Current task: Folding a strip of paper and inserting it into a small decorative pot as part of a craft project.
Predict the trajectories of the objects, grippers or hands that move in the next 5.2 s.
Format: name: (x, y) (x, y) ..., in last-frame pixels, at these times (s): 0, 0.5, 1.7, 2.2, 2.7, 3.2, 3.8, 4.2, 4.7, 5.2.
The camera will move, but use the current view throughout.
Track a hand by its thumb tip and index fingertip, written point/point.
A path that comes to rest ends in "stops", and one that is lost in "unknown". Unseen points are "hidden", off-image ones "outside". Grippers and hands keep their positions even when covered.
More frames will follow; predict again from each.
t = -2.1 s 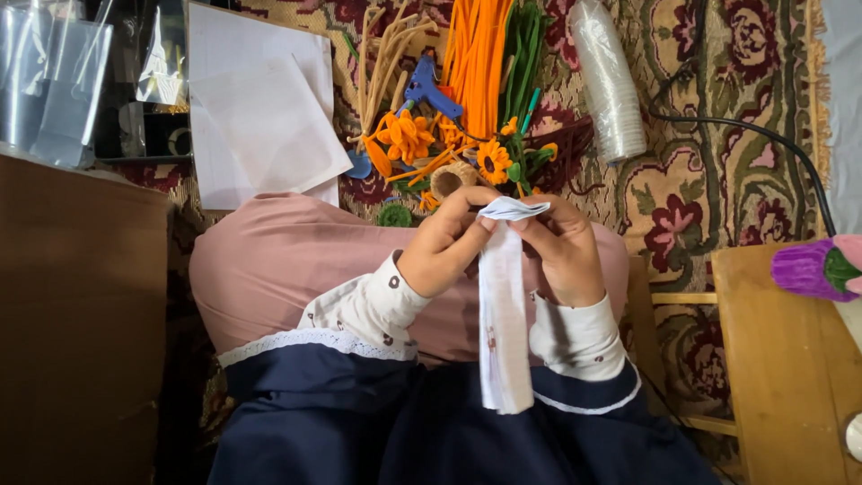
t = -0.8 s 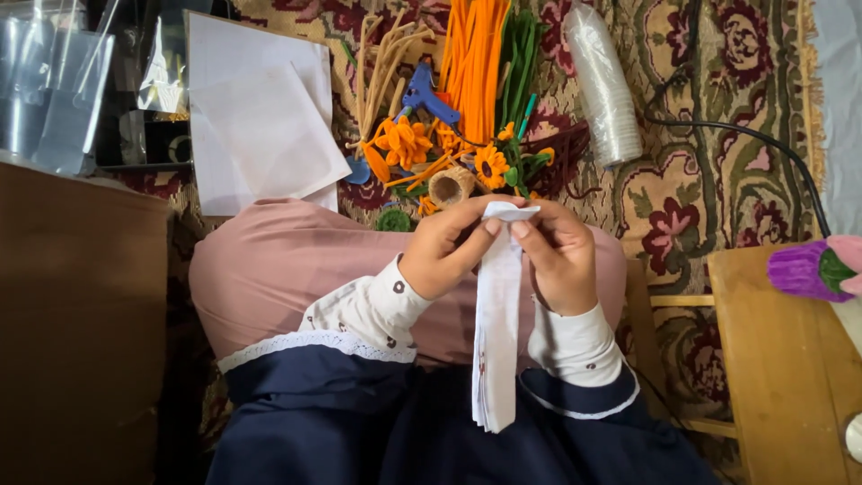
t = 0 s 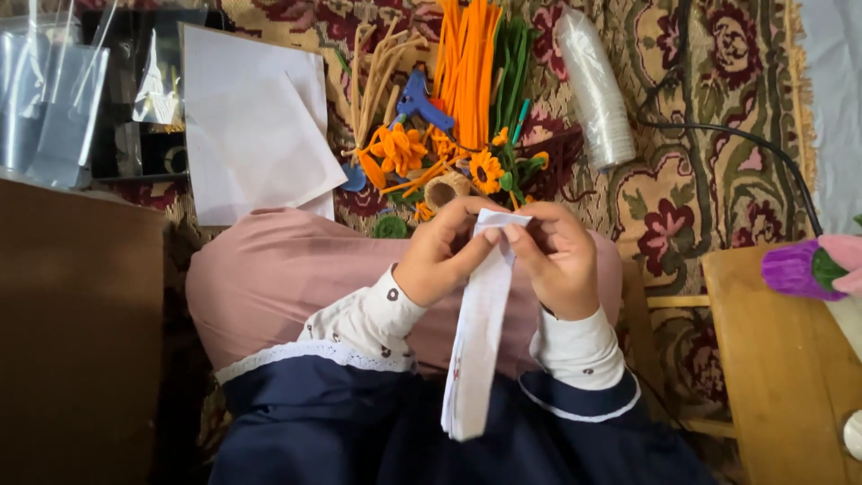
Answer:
folded white paper strip: (481, 318) (467, 320) (489, 269) (482, 269) (486, 269) (492, 268) (500, 287) (501, 287) (500, 290) (498, 272)
left hand: (497, 234)/(507, 211) (479, 231)/(492, 230) (498, 233)/(505, 198) (494, 233)/(495, 202) (501, 230)/(497, 206) (509, 225)/(507, 206) (497, 220)/(514, 209) (510, 230)/(513, 227) (499, 229)/(506, 229) (518, 252)/(519, 209)
right hand: (508, 231)/(515, 218) (507, 238)/(512, 211) (514, 235)/(506, 230) (513, 235)/(502, 231) (513, 244)/(518, 223) (509, 233)/(513, 218) (501, 227)/(509, 238) (501, 232)/(503, 236) (520, 239)/(512, 225) (521, 251)/(532, 230)

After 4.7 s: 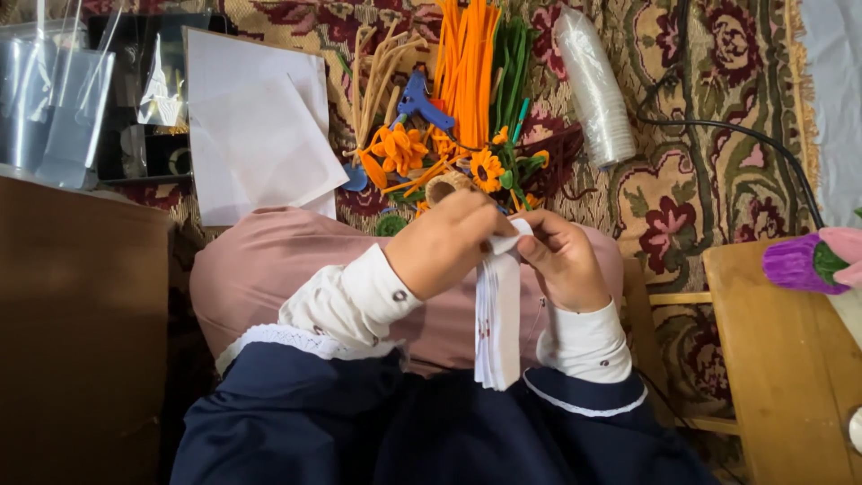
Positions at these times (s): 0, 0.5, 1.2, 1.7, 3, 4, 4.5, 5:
folded white paper strip: (500, 290) (498, 271) (504, 273) (512, 258) (500, 281) (509, 258) (505, 238) (511, 234)
left hand: (498, 228)/(505, 228) (517, 250)/(518, 208) (514, 251)/(513, 222) (519, 252)/(517, 226) (498, 235)/(504, 225) (488, 234)/(506, 207) (500, 228)/(508, 203) (500, 236)/(509, 196)
right hand: (519, 238)/(511, 225) (520, 251)/(531, 230) (522, 255)/(528, 222) (536, 251)/(534, 233) (515, 268)/(519, 220) (487, 257)/(478, 243) (477, 245)/(473, 235) (493, 239)/(481, 250)

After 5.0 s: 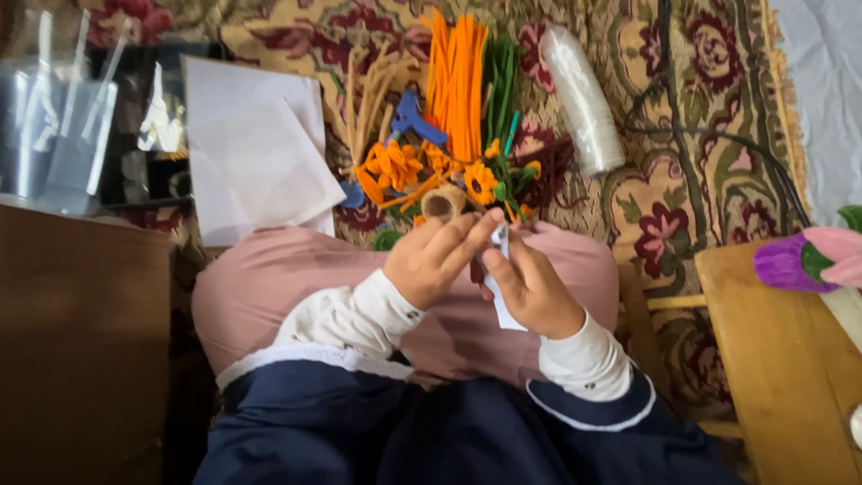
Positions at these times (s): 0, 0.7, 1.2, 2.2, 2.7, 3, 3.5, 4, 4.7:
left hand: (490, 248)/(497, 210) (485, 250)/(499, 222) (478, 232)/(489, 210) (489, 225)/(497, 213) (508, 255)/(506, 222) (494, 256)/(504, 223) (488, 249)/(490, 216) (489, 257)/(492, 226) (486, 231)/(487, 206)
right hand: (485, 252)/(474, 263) (498, 259)/(502, 234) (497, 256)/(490, 236) (505, 236)/(492, 217) (518, 255)/(534, 189) (501, 257)/(529, 190) (506, 257)/(491, 246) (505, 252)/(500, 248) (485, 249)/(488, 240)

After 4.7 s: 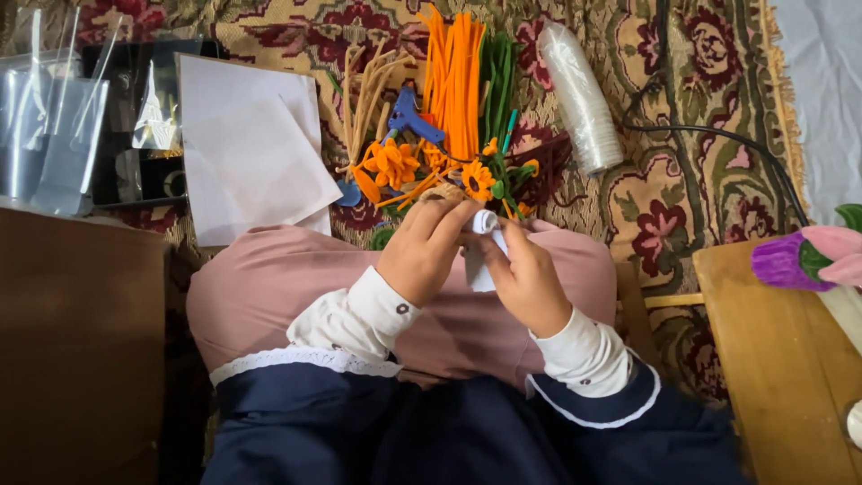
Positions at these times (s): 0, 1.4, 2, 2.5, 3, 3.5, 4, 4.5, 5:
folded white paper strip: (485, 229) (487, 224) (484, 215) (494, 210) (481, 209) (489, 212) (501, 228) (499, 251) (494, 230)
left hand: (479, 223)/(480, 197) (483, 225)/(484, 194) (479, 209)/(482, 176) (483, 224)/(484, 194) (482, 224)/(479, 187) (492, 227)/(486, 191) (499, 241)/(483, 202) (494, 264)/(494, 226) (487, 238)/(494, 198)
right hand: (479, 241)/(483, 231) (481, 236)/(487, 214) (476, 242)/(476, 225) (498, 218)/(486, 205) (489, 222)/(476, 198) (492, 225)/(482, 200) (494, 233)/(505, 178) (467, 267)/(491, 191) (470, 252)/(502, 195)

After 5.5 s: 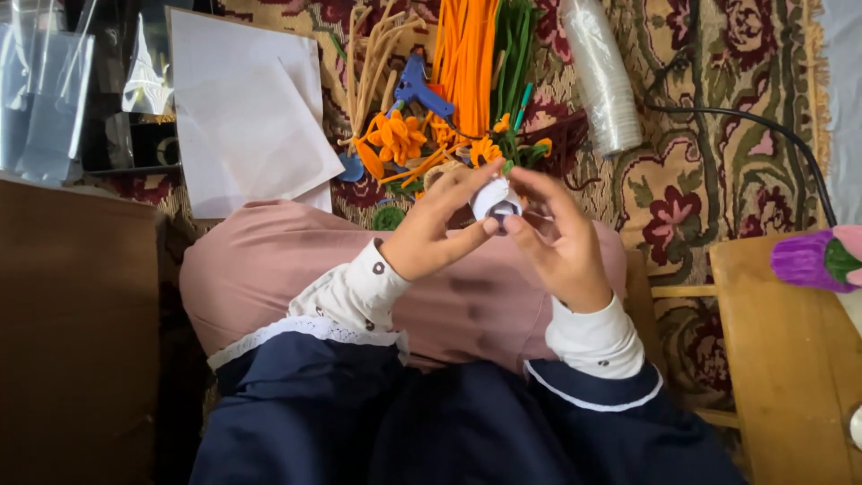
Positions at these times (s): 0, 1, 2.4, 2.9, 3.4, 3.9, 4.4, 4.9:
folded white paper strip: (496, 203) (463, 161) (544, 135) (536, 151) (484, 181) (477, 193) stops
small tan woven pot: (442, 176) hidden (449, 133) (455, 125) (465, 176) (477, 194) (481, 200) (479, 193)
left hand: (495, 224)/(498, 163) (460, 171)/(462, 140) (445, 157)/(422, 103) (451, 162)/(414, 96) (459, 192)/(439, 147) (456, 190)/(457, 157) (471, 188)/(464, 164) (478, 192)/(475, 153)
right hand: (507, 222)/(511, 173) (468, 169)/(476, 145) (567, 126)/(563, 116) (556, 139)/(552, 134) (489, 181)/(476, 160) (496, 191)/(500, 152) (491, 201)/(504, 169) (474, 208)/(498, 162)

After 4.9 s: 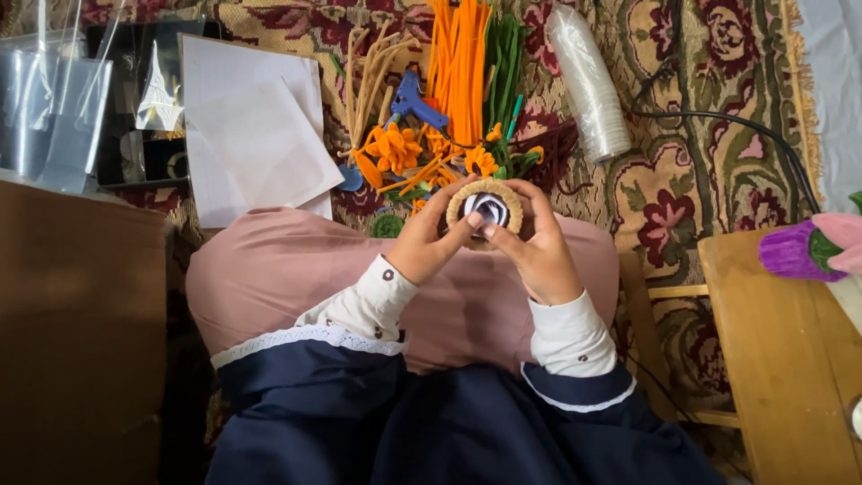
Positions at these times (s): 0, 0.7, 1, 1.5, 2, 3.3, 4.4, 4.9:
folded white paper strip: (485, 213) (479, 217) (478, 216) (480, 215) (486, 208) (448, 188) (359, 159) (411, 168)
small tan woven pot: (485, 214) (480, 219) (481, 218) (483, 217) (486, 211) (445, 190) (355, 161) (407, 170)
green pipe-cleaner disc: (387, 228) (387, 228) (387, 228) (387, 228) (387, 228) hidden hidden (467, 171)
left hand: (484, 213)/(480, 175) (465, 212)/(465, 177) (470, 223)/(469, 173) (465, 216)/(465, 180) (469, 212)/(467, 171) (437, 188)/(425, 165) (339, 160)/(325, 138) (403, 170)/(390, 145)
right hand: (481, 229)/(503, 183) (484, 232)/(491, 186) (481, 230)/(487, 185) (482, 222)/(484, 184) (494, 215)/(501, 185) (479, 190)/(491, 149) (398, 247)/(386, 239) (480, 164)/(483, 148)

